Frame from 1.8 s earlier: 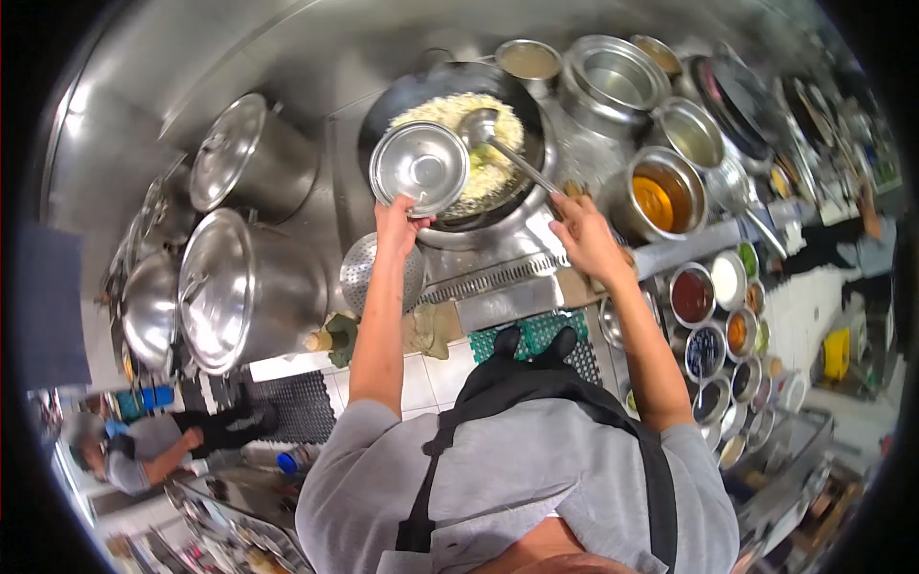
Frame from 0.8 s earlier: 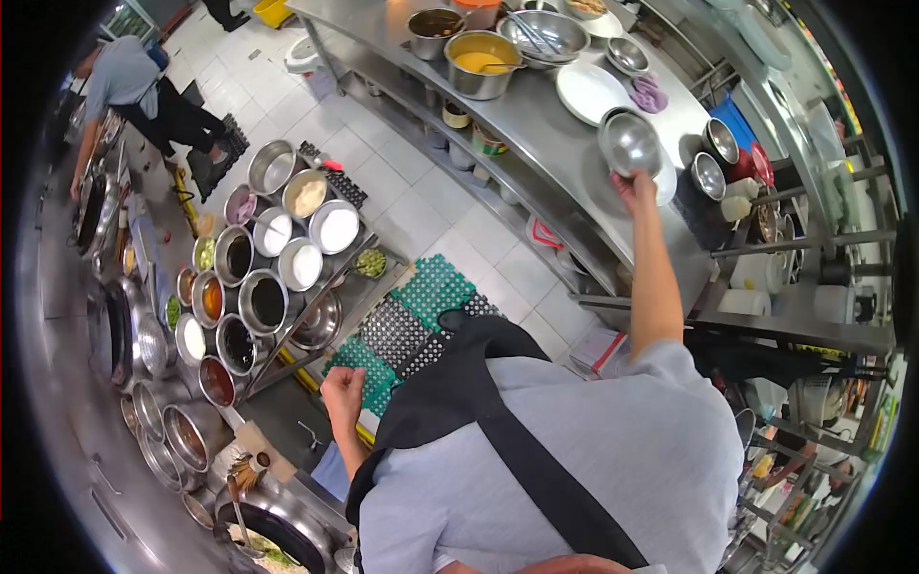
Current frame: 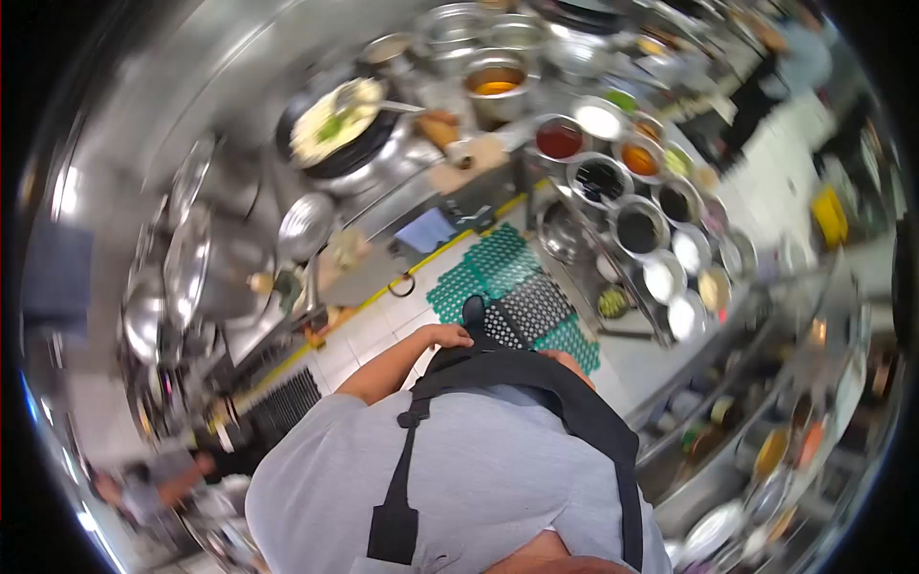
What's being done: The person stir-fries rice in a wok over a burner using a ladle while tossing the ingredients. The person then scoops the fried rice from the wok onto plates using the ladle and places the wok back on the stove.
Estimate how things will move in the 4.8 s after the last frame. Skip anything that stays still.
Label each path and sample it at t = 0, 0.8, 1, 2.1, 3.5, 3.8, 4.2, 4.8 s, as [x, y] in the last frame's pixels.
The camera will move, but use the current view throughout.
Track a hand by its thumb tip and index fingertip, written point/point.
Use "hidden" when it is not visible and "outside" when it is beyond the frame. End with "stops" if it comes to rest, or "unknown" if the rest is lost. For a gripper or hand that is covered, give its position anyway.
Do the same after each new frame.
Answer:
black wok with fried rice: [339, 123] [339, 123] [338, 121] [341, 126] [331, 131] [320, 125] [322, 118] [314, 118]
steel ladle with wooden handle: [391, 106] [370, 104] [378, 96] [369, 135] [359, 127] [362, 131] [359, 119] [372, 121]
left hand: [473, 346]/[468, 342] [365, 209]/[363, 200] [330, 135]/[326, 134] [349, 146]/[348, 156] [360, 176]/[355, 187] [347, 148]/[344, 156] [346, 143]/[342, 153] [329, 213]/[325, 210]
right hand: [543, 365]/[541, 353] [390, 112]/[381, 97] [387, 104]/[383, 90] [382, 146]/[369, 127] [376, 131]/[358, 114] [375, 129]/[363, 117] [368, 126]/[362, 112] [380, 124]/[375, 113]

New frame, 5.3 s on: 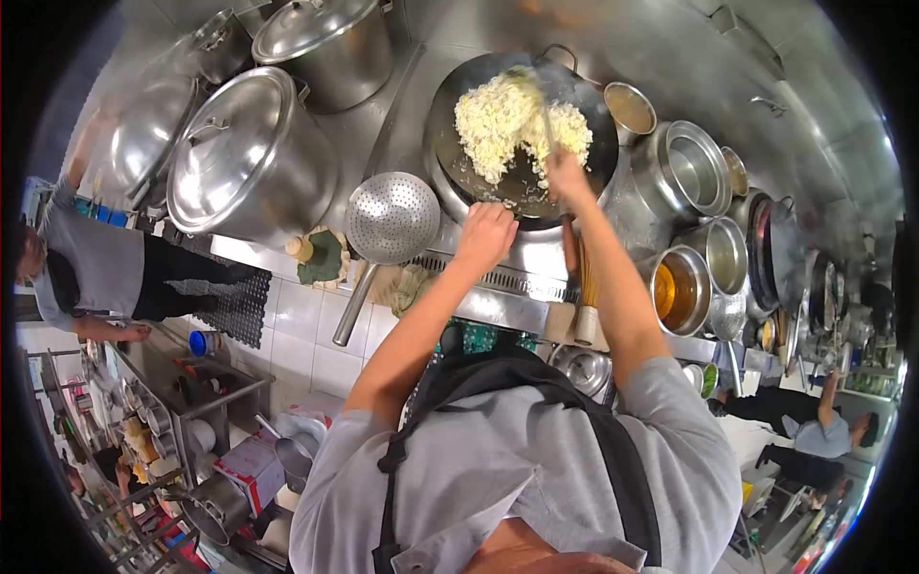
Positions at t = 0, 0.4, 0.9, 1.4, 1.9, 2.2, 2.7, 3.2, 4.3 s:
black wok with fried rice: [524, 138] [524, 135] [511, 150] [508, 169] [505, 170] [513, 151] [508, 157] [508, 161] [496, 197]
steel ladle with wooden handle: [556, 161] [562, 145] [549, 229] [550, 223] [549, 217] [547, 209] [549, 190] [543, 106] [582, 119]
left hand: [514, 226]/[509, 221] [516, 221]/[508, 224] [520, 239]/[504, 242] [502, 278]/[488, 274] [500, 285]/[490, 285] [513, 255]/[504, 257] [512, 251]/[497, 253] [486, 265]/[470, 266] [501, 291]/[486, 288]
right hand: [548, 157]/[549, 153] [555, 148]/[560, 142] [560, 284]/[567, 246] [558, 259]/[566, 222] [551, 264]/[568, 227] [557, 251]/[563, 213] [581, 168]/[573, 171] [535, 37]/[539, 42] [596, 22]/[590, 56]

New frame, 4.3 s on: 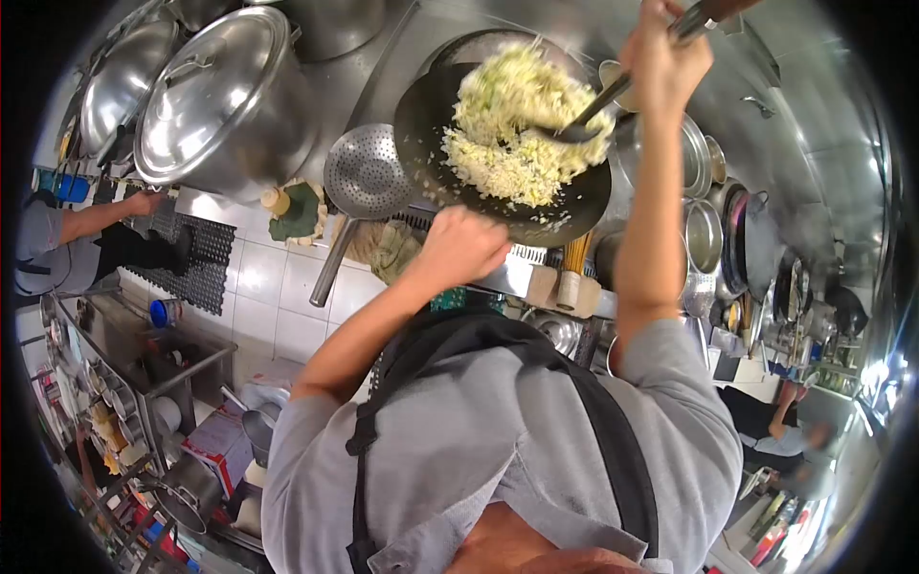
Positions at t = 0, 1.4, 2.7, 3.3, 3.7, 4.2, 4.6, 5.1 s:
black wok with fried rice: [503, 152] [525, 120] [519, 95] [523, 96] [528, 98] [520, 111] [526, 123] [527, 119]
steel ladle with wooden handle: [617, 86] [548, 83] [582, 96] [588, 63] [558, 98] [550, 98] [536, 91] [535, 74]
left hand: [506, 248]/[489, 244] [537, 211]/[519, 209] [524, 182]/[508, 186] [524, 181]/[507, 185] [525, 185]/[509, 187] [514, 200]/[497, 200] [510, 206]/[489, 206] [492, 221]/[475, 223]
right hand: [650, 4]/[635, 32] [534, 43]/[543, 56] [599, 53]/[591, 46] [571, 33]/[564, 27] [553, 74]/[545, 73] [540, 53]/[537, 57] [544, 17]/[558, 38] [517, 34]/[526, 43]

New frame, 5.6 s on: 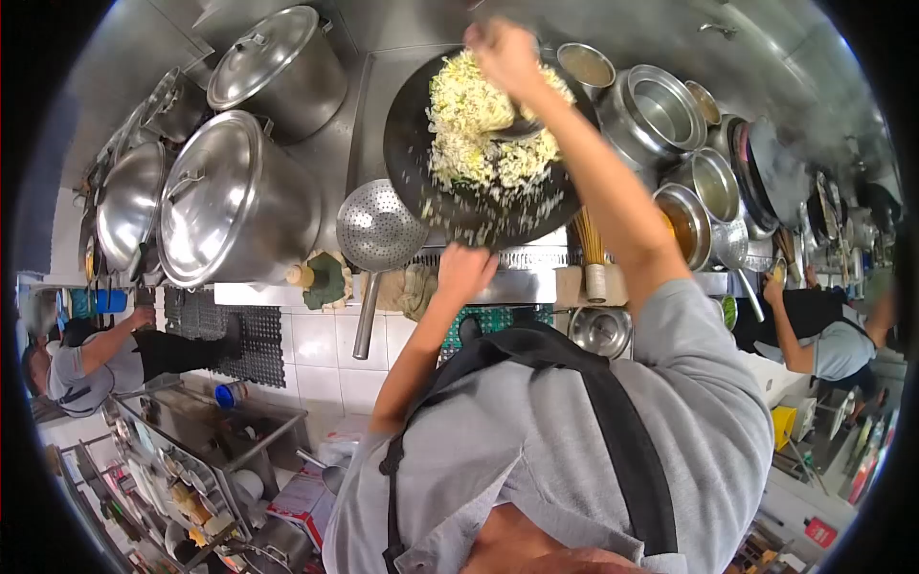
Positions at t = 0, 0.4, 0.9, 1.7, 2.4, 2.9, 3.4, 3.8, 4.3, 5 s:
black wok with fried rice: [490, 146] [495, 129] [495, 116] stops
steel ladle with wooden handle: [513, 83] [485, 106] [540, 21] [497, 97] [486, 94] [527, 167] [533, 164] [544, 183] stops
left hand: [496, 259]/[481, 264] [507, 236]/[491, 241] [506, 195]/[491, 201] [503, 197]/[491, 200] [500, 195]/[489, 197] [506, 198]/[496, 203] [513, 199]/[507, 195] [547, 338]/[554, 314] [558, 336]/[559, 317] [318, 269]/[301, 266]
right hand: [470, 38]/[485, 41] [452, 68]/[465, 70] outside [486, 65]/[482, 66] [458, 70]/[455, 72] [537, 158]/[527, 151] [552, 201]/[545, 165] [621, 258]/[617, 237] [651, 294]/[644, 280] [616, 238]/[612, 220]

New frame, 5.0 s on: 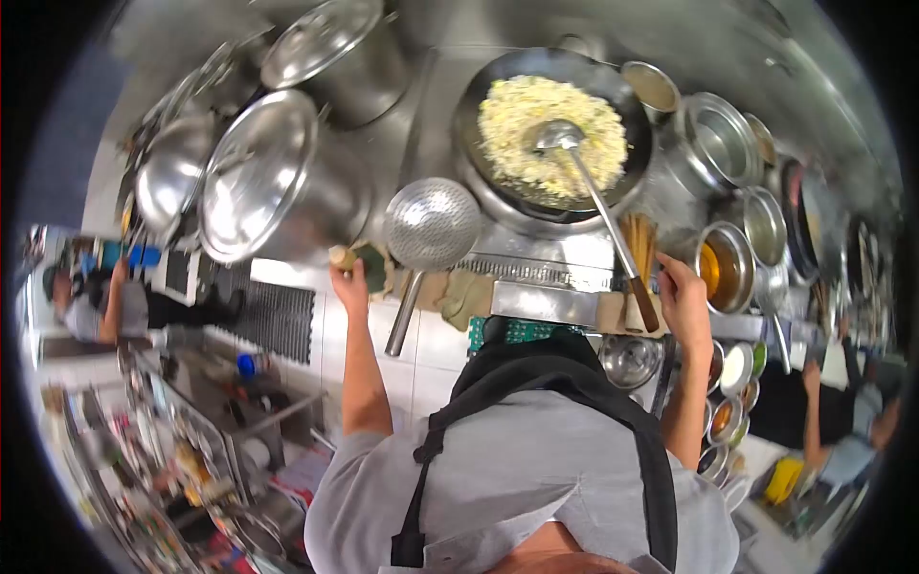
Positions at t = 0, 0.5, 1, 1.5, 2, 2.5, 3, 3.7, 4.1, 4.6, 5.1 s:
steel ladle with wooden handle: [600, 205] [600, 205] [600, 205] [600, 205] [594, 189] [583, 163] [594, 148] [572, 153] [614, 192] [611, 243] [599, 165]
small seasoning bottle: [342, 260] [503, 117] [566, 94] [480, 74] [398, 184] [342, 268] [344, 261] [347, 268] [342, 268] stops
left hand: [361, 259]/[344, 254] [508, 133]/[494, 114] [565, 109]/[557, 98] [477, 83]/[471, 77] [411, 195]/[401, 181] [362, 269]/[344, 260] [366, 265]/[348, 255] [470, 274]/[461, 261] [355, 270]/[334, 270] [358, 279]/[336, 275] [538, 248]/[536, 231]
right hand: [665, 276]/[664, 257] [684, 298]/[685, 282] [713, 329]/[715, 316] [710, 315]/[710, 303] [604, 236]/[607, 204] [584, 189]/[588, 170] [594, 171]/[600, 148] [580, 180]/[577, 154] [624, 257]/[634, 221] [639, 298]/[630, 260] [601, 205]/[604, 186]

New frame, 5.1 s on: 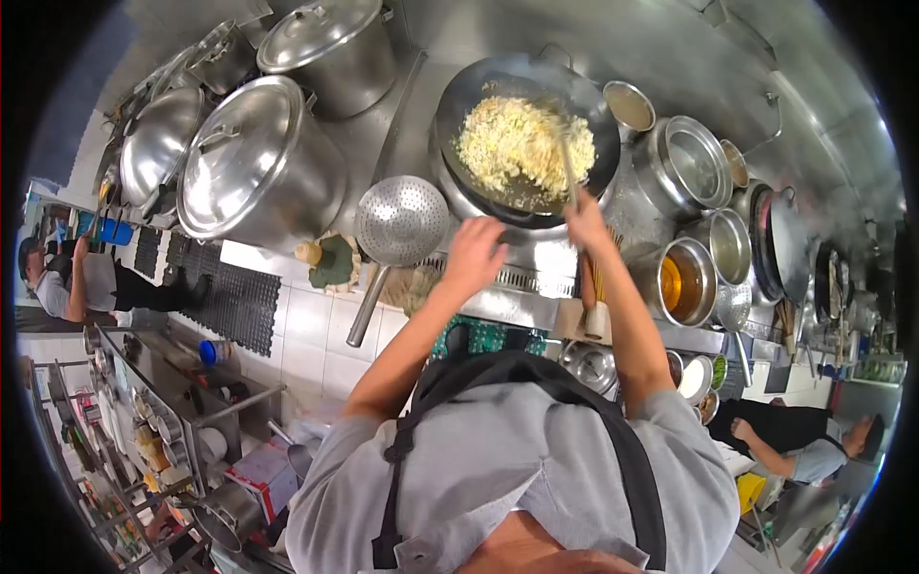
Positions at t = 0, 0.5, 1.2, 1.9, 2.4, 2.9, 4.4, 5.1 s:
black wok with fried rice: [526, 138] [512, 161] [517, 156] [511, 183] [523, 154] [501, 203] [526, 158] [509, 194]
steel ladle with wooden handle: [569, 175] [566, 242] [548, 230] [547, 248] [571, 216] [648, 113] [506, 137] [553, 119]
left hand: [502, 247]/[502, 231] [518, 238]/[500, 241] [520, 250]/[508, 255] [511, 290]/[497, 286] [521, 248]/[505, 248] [491, 307]/[466, 306] [513, 261]/[501, 259] [516, 284]/[495, 285]
right hand: [567, 212]/[572, 195] [585, 305]/[587, 268] [566, 275]/[569, 237] [577, 309]/[578, 262] [595, 242]/[572, 216] [721, 4]/[703, 10] [474, 88]/[493, 93] [523, 34]/[538, 43]

